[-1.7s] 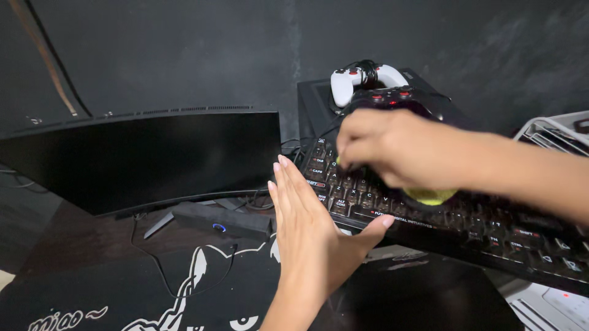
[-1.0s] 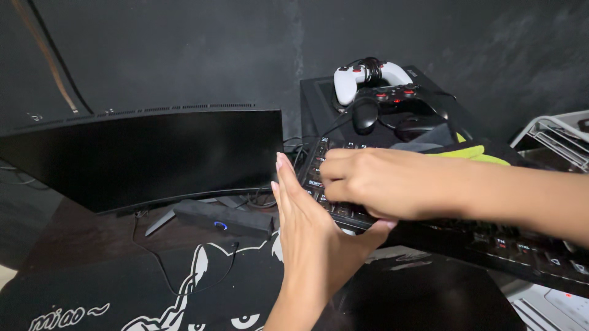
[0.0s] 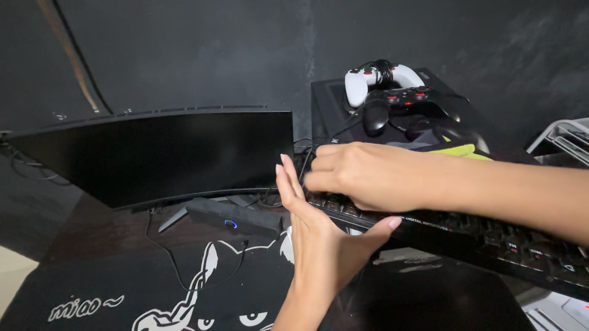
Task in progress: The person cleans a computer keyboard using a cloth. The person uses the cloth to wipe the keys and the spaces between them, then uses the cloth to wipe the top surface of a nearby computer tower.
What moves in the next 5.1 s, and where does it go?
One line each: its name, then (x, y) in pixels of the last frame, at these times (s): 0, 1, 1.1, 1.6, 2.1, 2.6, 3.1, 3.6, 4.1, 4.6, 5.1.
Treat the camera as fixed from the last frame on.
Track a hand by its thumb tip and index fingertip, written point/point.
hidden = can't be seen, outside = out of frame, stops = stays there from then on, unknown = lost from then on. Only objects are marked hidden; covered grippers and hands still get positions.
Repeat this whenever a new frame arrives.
lime green and grey cloth: (442, 151) (424, 115) (464, 77) (451, 204) (391, 183) (417, 151) (403, 130) (393, 135) (410, 134) (391, 173) (374, 180)
left hand: (397, 221)/(276, 168) (388, 221)/(276, 165) (385, 218)/(279, 161) (352, 189)/(318, 157) (343, 193)/(305, 147) (345, 192)/(325, 155) (390, 192)/(333, 152) (392, 200)/(335, 152) (389, 203)/(322, 142) (334, 226)/(306, 187) (335, 218)/(316, 191)
right hand: (347, 197)/(325, 190) (405, 50)/(402, 32) (465, 20)/outside (439, 228)/(397, 185) (359, 192)/(334, 155) (407, 149)/(379, 116) (375, 159)/(347, 139) (373, 162)/(346, 152) (387, 116)/(355, 104) (369, 219)/(340, 210) (347, 210)/(324, 198)

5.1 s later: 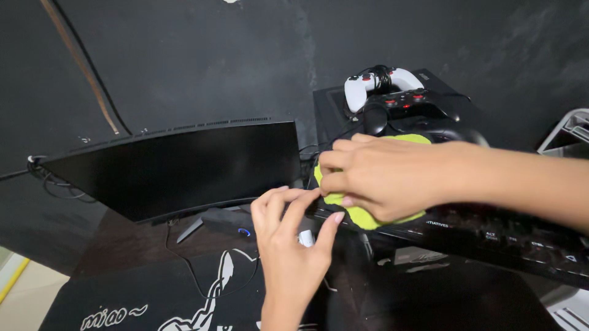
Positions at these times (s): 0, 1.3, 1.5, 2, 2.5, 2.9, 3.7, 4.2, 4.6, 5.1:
lime green and grey cloth: (373, 179) (379, 213) (380, 214) (379, 217) (380, 221) (379, 219) (400, 196) (409, 177) (406, 177) (409, 170)
left hand: (337, 218)/(317, 193) (311, 231)/(308, 212) (309, 206)/(298, 191) (314, 207)/(306, 196) (313, 208)/(305, 197) (312, 208)/(304, 196) (324, 211)/(317, 188) (334, 216)/(328, 197) (334, 218)/(326, 200) (331, 220)/(329, 200)
right hand: (348, 210)/(326, 199) (353, 191)/(326, 200) (350, 193)/(327, 198) (342, 197)/(325, 200) (337, 204)/(319, 211) (343, 197)/(333, 196) (398, 157)/(372, 160) (372, 248)/(346, 216) (344, 193)/(346, 181) (395, 235)/(366, 214)

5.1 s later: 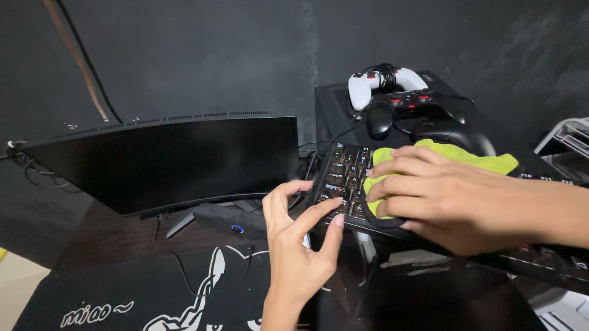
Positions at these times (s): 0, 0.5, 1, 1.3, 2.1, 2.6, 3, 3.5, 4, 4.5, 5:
lime green and grey cloth: (425, 173) (428, 164) (432, 162) (417, 161) (400, 190) (420, 163) (405, 192) (425, 165) (426, 165) (427, 163) (550, 102)
left hand: (340, 222)/(339, 202) (336, 209)/(334, 199) (334, 205)/(334, 198) (330, 204)/(332, 196) (331, 205)/(324, 181) (330, 205)/(321, 180) (328, 206)/(319, 180) (329, 207)/(321, 179) (328, 207)/(321, 181) (327, 206)/(321, 182) (330, 200)/(330, 179)
right hand: (407, 240)/(379, 217) (381, 204)/(352, 203) (364, 209)/(345, 203) (353, 218)/(338, 208) (368, 197)/(352, 201) (368, 214)/(346, 209) (385, 195)/(360, 200) (397, 221)/(375, 211) (396, 224)/(381, 215) (400, 217)/(373, 215) (571, 70)/(552, 56)

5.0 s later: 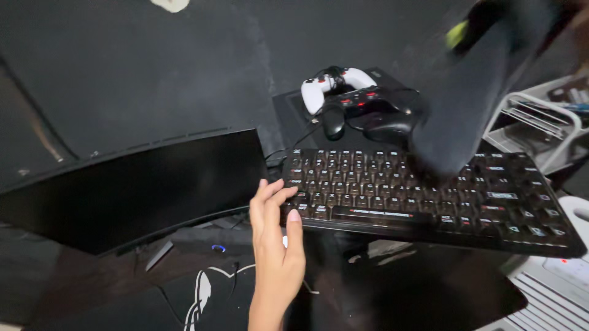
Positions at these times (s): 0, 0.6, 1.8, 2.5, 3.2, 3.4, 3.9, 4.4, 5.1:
lime green and grey cloth: (474, 92) (534, 207) (537, 203) (526, 206) (552, 196) (553, 186) (546, 206) stops
left hand: (296, 212)/(294, 191) (401, 239)/(406, 210) (432, 249)/(424, 223) (436, 248)/(429, 226) (441, 248)/(433, 222) (441, 250)/(431, 223) (440, 248)/(432, 222) (439, 246)/(431, 222) (455, 228)/(432, 187)
right hand: (485, 61)/(467, 51) (524, 206)/(481, 190) (457, 187)/(430, 183) (451, 197)/(439, 196) (452, 181)/(441, 183) (468, 145)/(456, 145) (474, 190)/(453, 188) (479, 189)/(455, 191) (475, 198)/(454, 194)

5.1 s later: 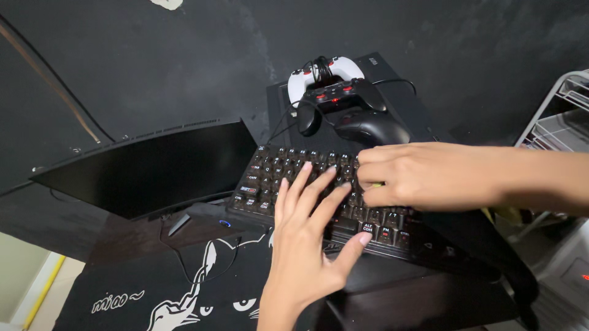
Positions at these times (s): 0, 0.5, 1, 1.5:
left hand: (364, 238)/(346, 194) (366, 240)/(334, 183) stops
right hand: (405, 206)/(381, 201) (397, 209)/(380, 204) (403, 200)/(379, 202) (416, 175)/(392, 178)

